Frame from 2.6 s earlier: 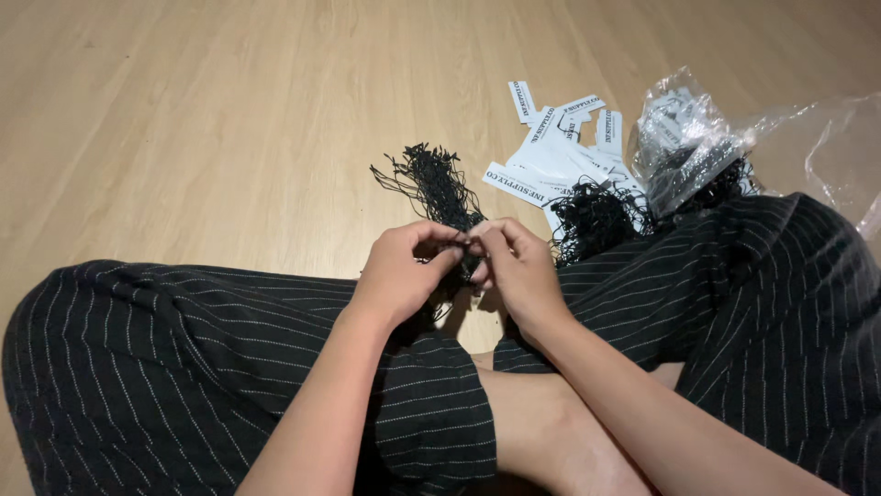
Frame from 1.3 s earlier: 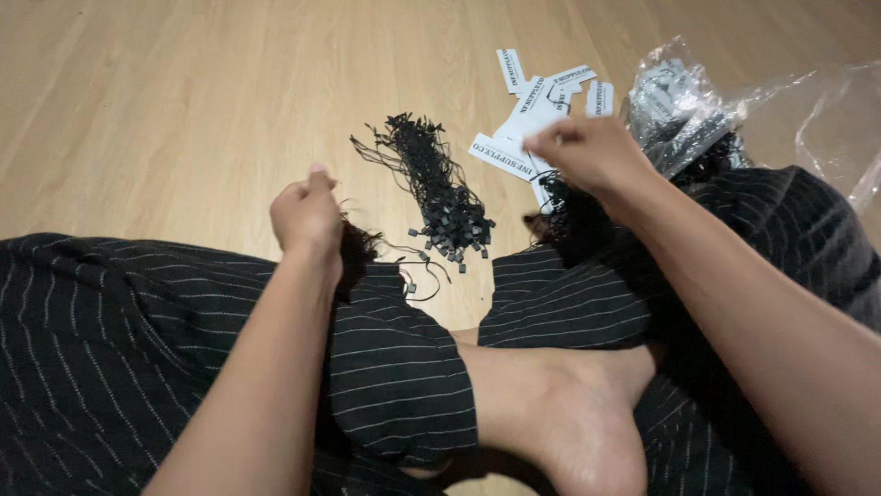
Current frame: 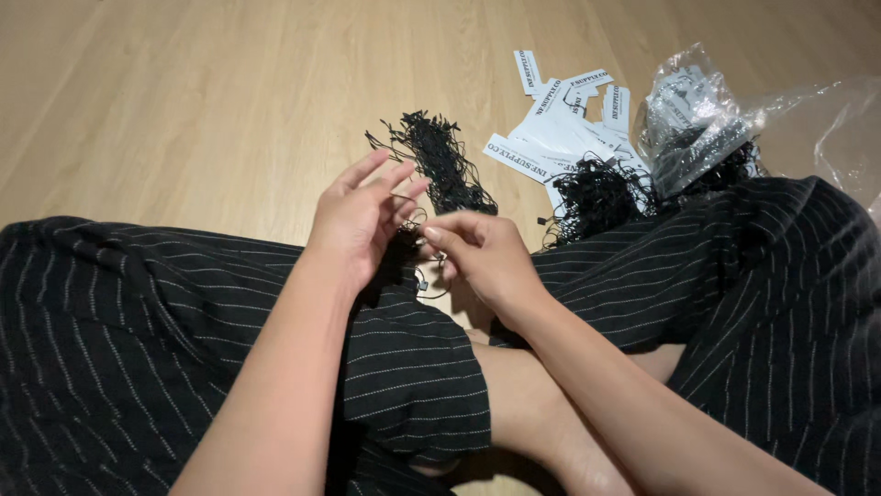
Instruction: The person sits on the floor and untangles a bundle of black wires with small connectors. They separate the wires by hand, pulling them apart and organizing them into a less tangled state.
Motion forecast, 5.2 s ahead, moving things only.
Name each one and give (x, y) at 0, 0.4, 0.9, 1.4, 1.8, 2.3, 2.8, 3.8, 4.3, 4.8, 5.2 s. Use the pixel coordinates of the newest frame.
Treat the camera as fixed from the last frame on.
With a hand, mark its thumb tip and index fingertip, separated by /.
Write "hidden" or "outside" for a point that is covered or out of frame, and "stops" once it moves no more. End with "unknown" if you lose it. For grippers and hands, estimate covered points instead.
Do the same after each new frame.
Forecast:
tangled clump of black cords: (406, 241) (413, 259) (419, 264) (425, 269) (413, 250) (399, 234) (400, 242) (371, 230) (401, 240) (392, 243) (375, 239)
left hand: (398, 177)/(384, 155) (425, 185)/(426, 160) (463, 251)/(468, 213) (427, 201)/(441, 221) (407, 208)/(401, 208) (368, 195)/(362, 205) (374, 184)/(391, 190) (318, 194)/(307, 208) (392, 164)/(407, 163) (376, 184)/(390, 180) (320, 188)/(334, 184)
right hand: (426, 233)/(420, 224) (431, 207)/(424, 239) (472, 184)/(424, 237) (434, 230)/(422, 233) (447, 228)/(444, 235) (489, 208)/(489, 215) (417, 247)/(431, 265) (505, 190)/(491, 212) (420, 258)/(435, 272) (442, 238)/(453, 257) (438, 240)/(453, 263)

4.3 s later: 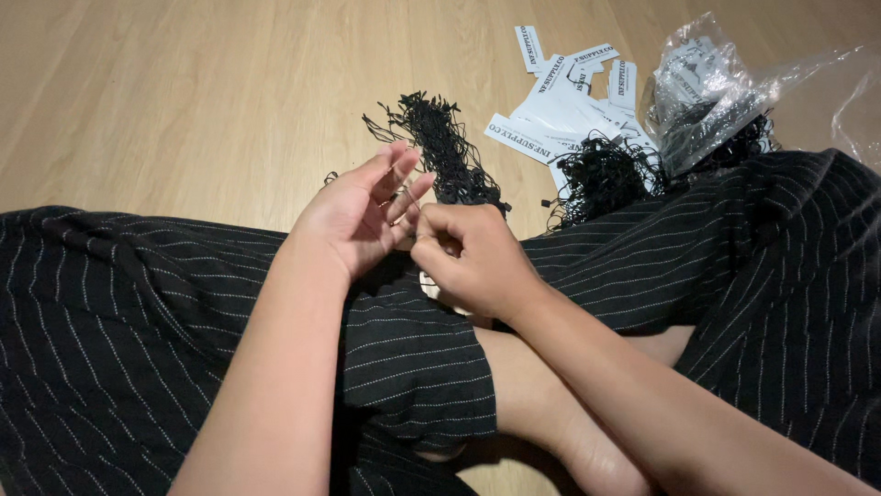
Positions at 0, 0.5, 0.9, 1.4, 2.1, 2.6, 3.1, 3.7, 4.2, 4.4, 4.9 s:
tangled clump of black cords: (399, 227) (390, 230) (373, 227) (376, 230) (411, 269) (404, 207) (395, 206) (411, 241) (416, 239) (420, 238) (386, 212)
left hand: (388, 148)/(403, 148) (373, 170)/(387, 165) (315, 175)/(330, 171) (316, 163)/(331, 164) (424, 159)/(455, 157) (387, 187)/(400, 185) (360, 211)/(346, 141) (419, 189)/(397, 115) (420, 173)/(396, 120) (423, 175)/(380, 128) (437, 177)/(449, 202)
right hand: (418, 245)/(433, 259) (441, 224)/(452, 243) (436, 226)/(452, 249) (471, 196)/(463, 224) (415, 178)/(397, 199) (463, 177)/(464, 182) (450, 181)/(450, 189) (414, 213)/(421, 209) (418, 213)/(424, 191) (424, 212)/(427, 196) (501, 173)/(508, 164)

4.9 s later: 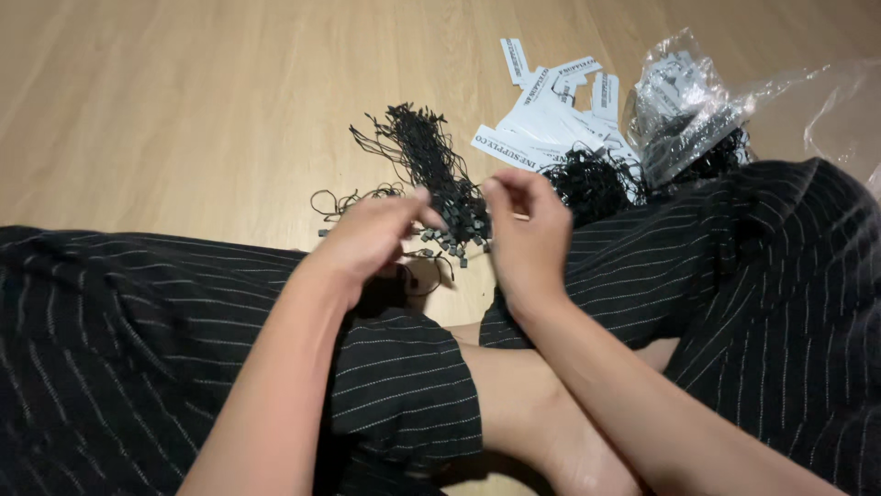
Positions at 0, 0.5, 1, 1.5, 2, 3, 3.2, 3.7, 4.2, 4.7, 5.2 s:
tangled clump of black cords: (379, 227) (379, 227) (385, 231) (395, 247) (390, 253) (380, 244) (387, 246) (385, 241) (374, 244) (383, 260) (392, 256)
single black cord with connector: (461, 197) (433, 117) (447, 189) hidden hidden hidden hidden hidden hidden hidden hidden
left hand: (425, 191)/(436, 216) (339, 80)/(345, 85) (399, 220)/(389, 197) (377, 229)/(395, 249) (349, 245)/(379, 261) (335, 239)/(334, 236) (340, 226)/(352, 217) (389, 253)/(379, 201) (390, 228)/(379, 226) (413, 215)/(410, 244) (411, 216)/(411, 238)
right hand: (488, 186)/(495, 177) (489, 144)/(500, 135) (455, 203)/(460, 201) (402, 240)/(400, 220) (411, 239)/(409, 230) (501, 173)/(474, 182) (407, 242)/(407, 245) (409, 238)/(407, 246) (452, 206)/(439, 187) (400, 248)/(407, 245) (426, 229)/(418, 236)

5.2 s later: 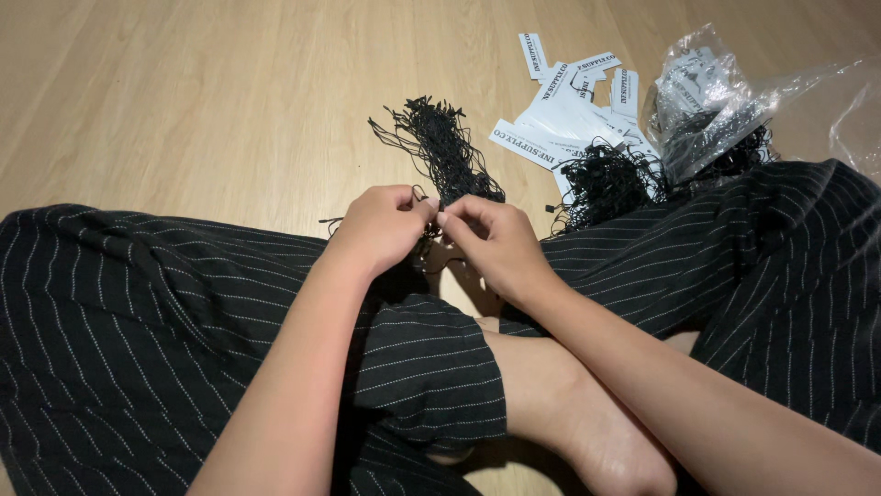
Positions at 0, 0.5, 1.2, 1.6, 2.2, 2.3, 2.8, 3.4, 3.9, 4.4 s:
tangled clump of black cords: (413, 245) (419, 239) (417, 252) (416, 247) (417, 247) (420, 248) (419, 249) (410, 251) (411, 239) (403, 229)
left hand: (432, 206)/(430, 229) (417, 182)/(428, 182) (458, 197)/(468, 195) (453, 207)/(457, 215) (444, 200)/(440, 223) (444, 196)/(438, 220) (446, 183)/(444, 213) (447, 194)/(450, 214) (415, 144)/(433, 164) (390, 94)/(423, 124)
right hand: (446, 220)/(438, 227) (449, 214)/(447, 193) (455, 205)/(444, 199) (450, 211)/(448, 200) (449, 210)/(443, 198) (451, 208)/(446, 195) (458, 197)/(451, 192) (532, 173)/(525, 173) (431, 216)/(434, 185) (421, 206)/(431, 184)

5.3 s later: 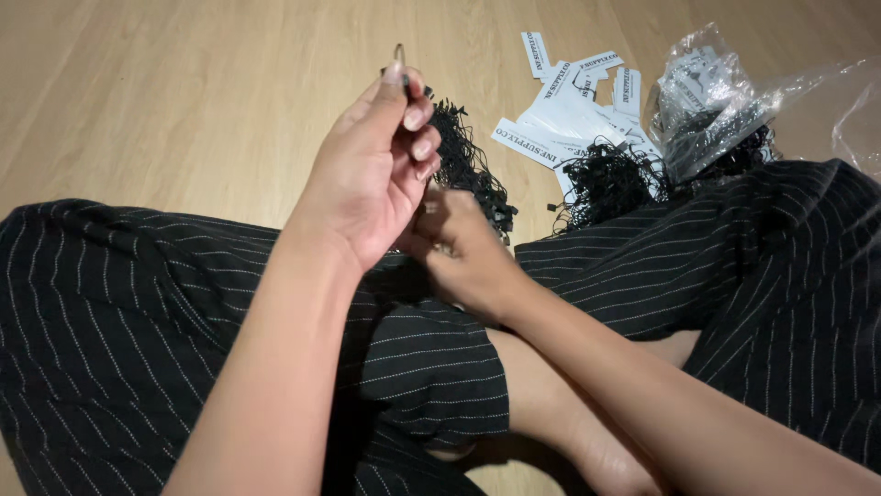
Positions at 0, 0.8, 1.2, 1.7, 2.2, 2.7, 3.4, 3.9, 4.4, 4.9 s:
tangled clump of black cords: (406, 262) (435, 273) (452, 273) (461, 275) stops
single black cord with connector: hidden hidden hidden hidden hidden (456, 216) (448, 161) (446, 160) (506, 182) (475, 33)
left hand: (400, 71)/(418, 92) (203, 146)/(216, 140) (468, 204)/(485, 205) (433, 141)/(428, 192) (486, 126)/(431, 188) (490, 152)/(452, 220) (401, 121)/(391, 154) (385, 113)/(391, 149) (372, 104)/(392, 130) outside
right hand: (391, 236)/(401, 247) (410, 262)/(407, 258) (436, 202)/(459, 157) (434, 241)/(433, 213) (443, 235)/(441, 218) (450, 213)/(448, 212) (521, 185)/(507, 180) (521, 183)/(511, 178) (538, 173)/(536, 168) outside

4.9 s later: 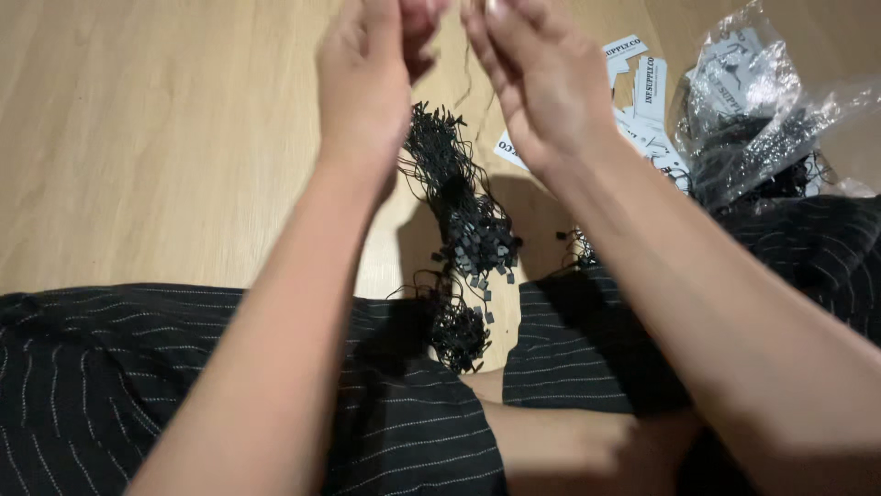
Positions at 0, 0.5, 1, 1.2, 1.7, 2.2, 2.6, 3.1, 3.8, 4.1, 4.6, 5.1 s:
tangled clump of black cords: (457, 331) (457, 331) (457, 331) (457, 331) (469, 328) (465, 322) (462, 337) (435, 334) (462, 323) (464, 323) (482, 340) (478, 330)
single black cord with connector: (468, 62) (462, 240) (450, 232) (494, 186) (518, 158) (471, 143) hidden hidden hidden hidden hidden hidden
left hand: outside/(426, 14) (408, 189)/(448, 194) (416, 210)/(451, 203) (433, 201)/(463, 212) (457, 248)/(440, 263) (449, 339)/(429, 287) (431, 311)/(432, 306) (378, 320)/(385, 303) (436, 315)/(450, 306) (455, 319)/(463, 301) (479, 312)/(470, 299) (484, 303)/(477, 278)
right hand: (490, 14)/outside (464, 232)/(463, 221) (448, 250)/(450, 243) (508, 190)/(498, 194) (540, 108)/(534, 122) (472, 103)/(466, 91) (489, 265)/(481, 239) (453, 359)/(459, 320) (476, 333)/(464, 302) (471, 307)/(471, 297) (474, 297)/(477, 289) (482, 281)/(476, 273)

